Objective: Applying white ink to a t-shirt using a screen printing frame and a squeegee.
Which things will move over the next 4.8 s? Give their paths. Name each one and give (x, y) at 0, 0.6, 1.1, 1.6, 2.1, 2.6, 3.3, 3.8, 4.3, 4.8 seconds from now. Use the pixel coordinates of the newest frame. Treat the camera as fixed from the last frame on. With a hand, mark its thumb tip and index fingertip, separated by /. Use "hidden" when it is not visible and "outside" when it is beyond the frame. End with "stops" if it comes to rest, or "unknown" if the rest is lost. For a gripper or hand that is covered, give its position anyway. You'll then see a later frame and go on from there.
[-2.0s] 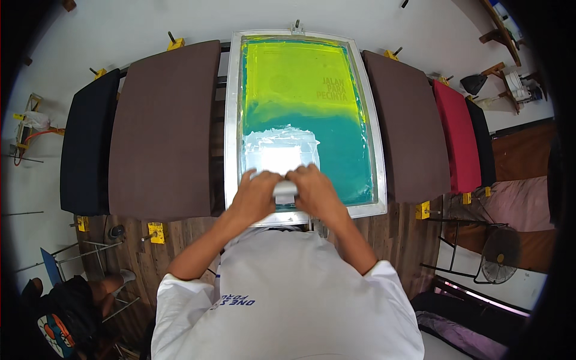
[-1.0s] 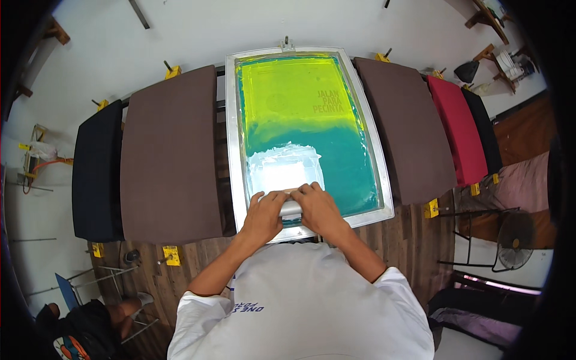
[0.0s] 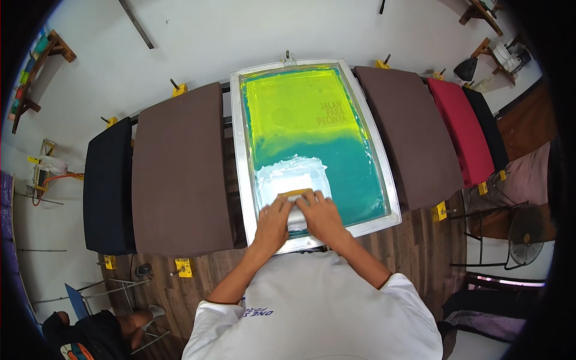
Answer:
aluminum squeegee with yellow blade: (295, 209) (300, 223) (299, 218) (299, 221) (300, 230) (302, 239) (292, 184) (302, 236) (293, 194) (297, 199)
left hand: (283, 226)/(293, 205) (284, 238)/(295, 216) (284, 235)/(295, 215) (283, 239)/(294, 218) (284, 246)/(295, 227) (286, 252)/(298, 233) (277, 193)/(287, 179) (284, 246)/(296, 226) (278, 200)/(288, 187) (279, 214)/(290, 198)
right hand: (309, 218)/(300, 204) (316, 229)/(303, 215) (316, 227)/(304, 214) (315, 232)/(304, 219) (315, 238)/(305, 227) (321, 248)/(308, 232) (308, 191)/(298, 178) (319, 238)/(306, 224) (308, 197)/(298, 185) (311, 203)/(302, 195)

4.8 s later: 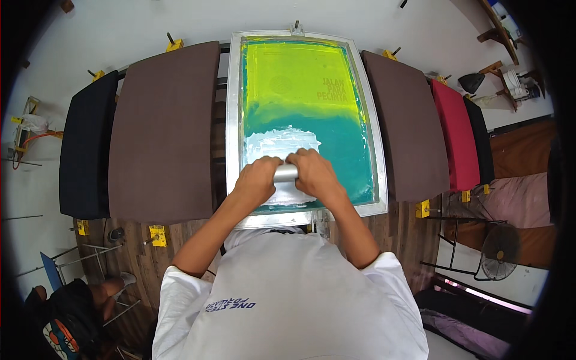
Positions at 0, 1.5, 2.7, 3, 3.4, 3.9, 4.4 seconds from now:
aluminum squeegee with yellow blade: (285, 172) (282, 169) (283, 169) (284, 211) (284, 154) (286, 209) (288, 199)
left hand: (265, 186)/(278, 170) (266, 176)/(276, 162) (267, 176)/(280, 165) (266, 221)/(281, 200) (268, 162)/(282, 150) (269, 212)/(284, 196) (268, 210)/(284, 190)
right hand: (300, 178)/(291, 168) (295, 174)/(289, 160) (300, 176)/(291, 164) (302, 218)/(291, 202) (297, 163)/(291, 152) (302, 210)/(294, 197) (302, 207)/(294, 189)

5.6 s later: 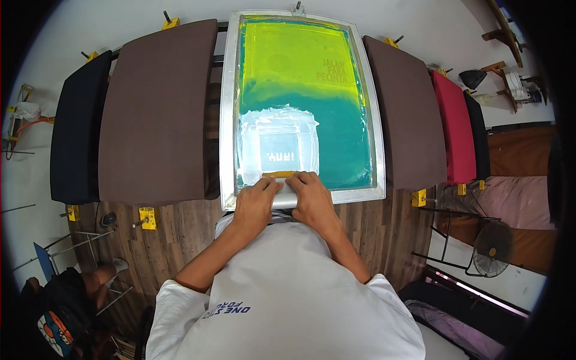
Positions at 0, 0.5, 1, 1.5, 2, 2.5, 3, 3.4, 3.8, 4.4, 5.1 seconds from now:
aluminum squeegee with yellow blade: (284, 191) (285, 191) (285, 184) (284, 183) (285, 178) (284, 179) stops
left hand: (264, 202)/(278, 182) (264, 203)/(278, 182) (266, 191)/(277, 177) (266, 190)/(277, 175) (267, 185)/(278, 172) (267, 186)/(277, 173) (265, 187)/(276, 173) stops
right hand: (297, 204)/(290, 182) (325, 215)/(331, 202) (324, 213)/(310, 223) (324, 207)/(311, 213) (325, 202)/(311, 210) (323, 203)/(310, 212) stops

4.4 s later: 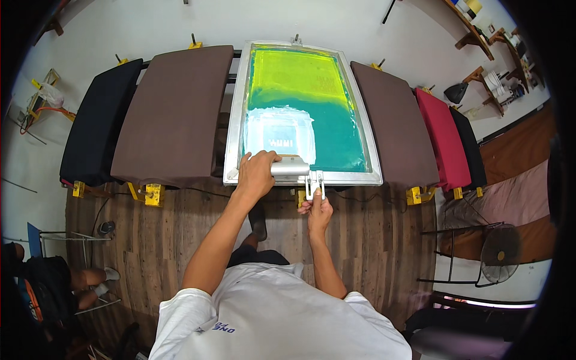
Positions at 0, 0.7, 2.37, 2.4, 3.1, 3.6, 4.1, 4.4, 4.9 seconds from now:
aluminum squeegee with yellow blade: (285, 168) (285, 168) (267, 167) (268, 167) (294, 152) (278, 139) (272, 146) (283, 160) (280, 154)
right hand: (320, 190)/(309, 199) (321, 197)/(309, 203) (281, 168)/(275, 161) (283, 169)/(276, 163) (307, 158)/(299, 150) (294, 147)/(291, 139) (284, 155)/(277, 143) (295, 171)/(285, 154) (293, 161)/(286, 151)

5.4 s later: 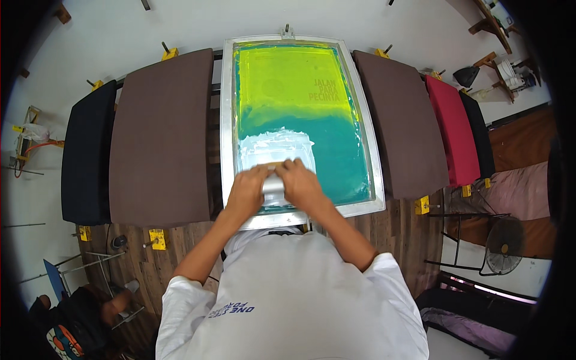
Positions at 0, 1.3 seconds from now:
aluminum squeegee with yellow blade: (273, 181) (282, 207)
left hand: (259, 188)/(271, 173) (264, 218)/(277, 197)
right hand: (289, 185)/(279, 174) (297, 211)/(286, 198)

